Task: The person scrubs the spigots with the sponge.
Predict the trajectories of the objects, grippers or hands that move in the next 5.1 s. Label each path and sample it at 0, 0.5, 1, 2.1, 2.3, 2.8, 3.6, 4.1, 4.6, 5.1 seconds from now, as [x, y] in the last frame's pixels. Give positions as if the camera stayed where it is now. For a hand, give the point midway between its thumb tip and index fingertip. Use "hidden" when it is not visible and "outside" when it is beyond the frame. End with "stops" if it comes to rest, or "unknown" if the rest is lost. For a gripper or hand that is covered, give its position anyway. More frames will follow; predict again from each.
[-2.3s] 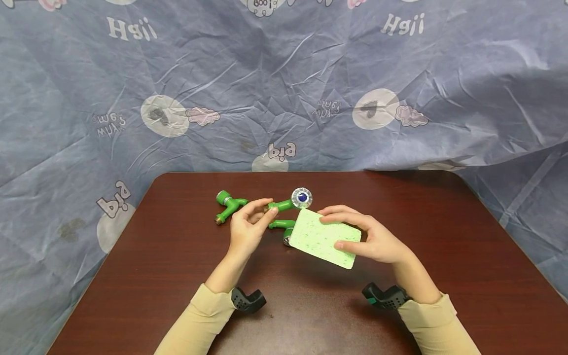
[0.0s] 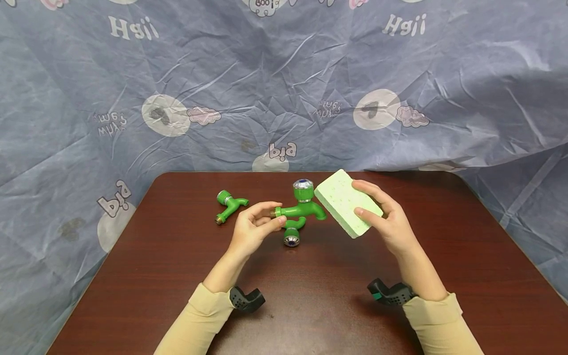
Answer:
light green sponge: [348, 203] [337, 213] [331, 215] [322, 220] [328, 215] [344, 203] [344, 203] [342, 206] [332, 212] [323, 217]
green spigot: [303, 208] [300, 213] [300, 220] [295, 196] [294, 207] [298, 202] [300, 205] [298, 202] [297, 211] [289, 214]
left hand: [289, 213] [292, 217] [299, 223] [291, 213] [289, 212] [285, 210] [286, 211] [287, 211] [292, 217] [293, 218]
right hand: [361, 198] [350, 210] [343, 213] [333, 218] [340, 213] [357, 198] [356, 198] [356, 200] [344, 208] [334, 215]

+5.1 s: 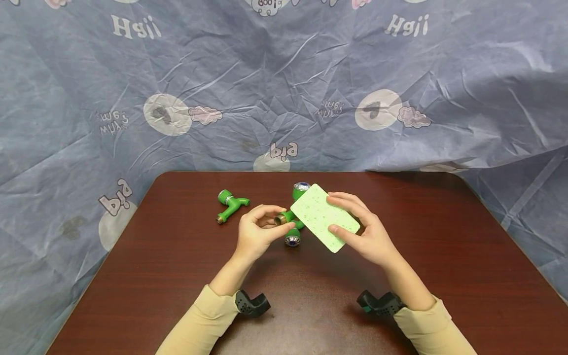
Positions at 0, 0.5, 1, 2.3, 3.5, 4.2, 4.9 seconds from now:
light green sponge: [325, 217] [322, 218] [319, 219] [341, 206] [341, 213] [334, 218] [334, 218]
green spigot: [291, 214] [288, 215] [285, 213] [298, 205] [288, 201] [296, 204] [296, 204]
left hand: [295, 218] [295, 217] [293, 215] [283, 207] [273, 201] [282, 204] [282, 208]
right hand: [336, 215] [333, 217] [331, 219] [354, 202] [352, 208] [342, 213] [343, 212]

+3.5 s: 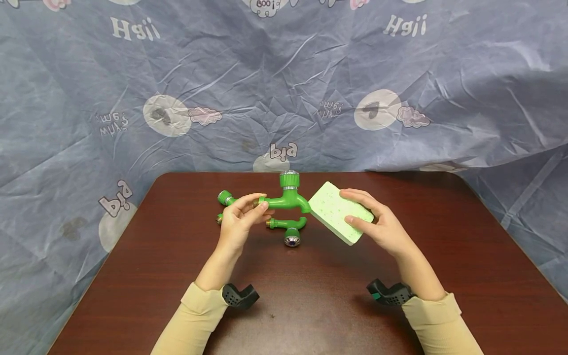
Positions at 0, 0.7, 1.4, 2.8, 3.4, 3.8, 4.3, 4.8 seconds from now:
light green sponge: [340, 213] [333, 218] [333, 218] [323, 224] [341, 205] stops
green spigot: [288, 201] [296, 204] [295, 204] [288, 205] [278, 196] [272, 199] [266, 205] [268, 209]
left hand: [272, 201] [281, 204] [281, 208] [281, 207] [267, 202] [264, 206] [261, 211] [264, 215]
right hand: [351, 208] [341, 213] [342, 212] [335, 219] [354, 199] stops

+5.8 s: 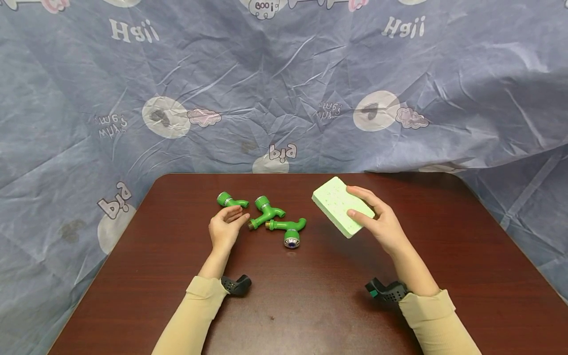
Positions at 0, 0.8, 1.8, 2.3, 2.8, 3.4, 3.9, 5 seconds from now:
light green sponge: [342, 207] [342, 206] [340, 208] [341, 208] [341, 208] [336, 211] [325, 218] [339, 209]
green spigot: [231, 204] [231, 204] [228, 207] [233, 208] [250, 199] [282, 202] [290, 212] [298, 212]
left hand: [250, 210] [225, 212] [229, 214] [227, 213] [240, 204] [270, 206] [285, 215] [288, 218]
right hand: [355, 200] [356, 200] [353, 202] [353, 202] [353, 202] [349, 205] [337, 213] [352, 205]

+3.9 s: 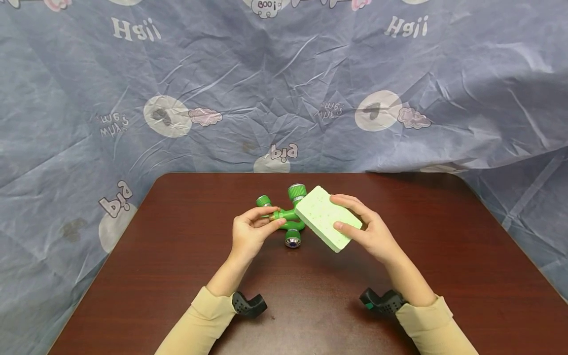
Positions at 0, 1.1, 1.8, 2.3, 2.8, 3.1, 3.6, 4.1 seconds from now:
light green sponge: [328, 218] [341, 209] [341, 210] [347, 208] [345, 213] stops
green spigot: [294, 212] [301, 212] [314, 227] [305, 216] [300, 214] [302, 214] [303, 216] [304, 219]
left hand: [287, 215] [290, 218] [302, 227] [291, 218] [286, 214] [286, 215] [289, 219] [291, 226]
right hand: [340, 213] [354, 205] [353, 204] [360, 202] [359, 207] stops

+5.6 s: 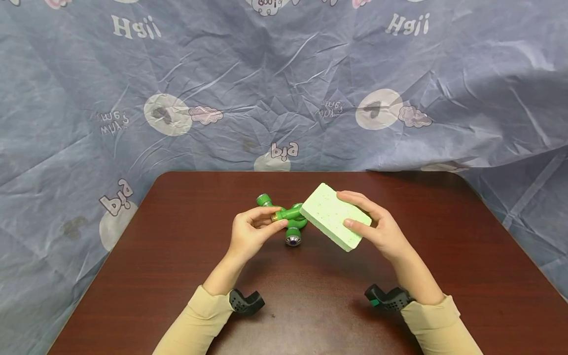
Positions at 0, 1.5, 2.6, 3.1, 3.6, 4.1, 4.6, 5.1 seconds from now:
light green sponge: [335, 217] [325, 234] [325, 215] [335, 207] [349, 198] [348, 202] stops
green spigot: [296, 211] [293, 214] [288, 213] [292, 202] [292, 199] [295, 201] stops
left hand: [290, 217] [293, 218] [292, 216] [283, 209] [276, 205] [278, 203] stops
right hand: [348, 211] [336, 229] [338, 211] [350, 203] [365, 192] [361, 195] stops

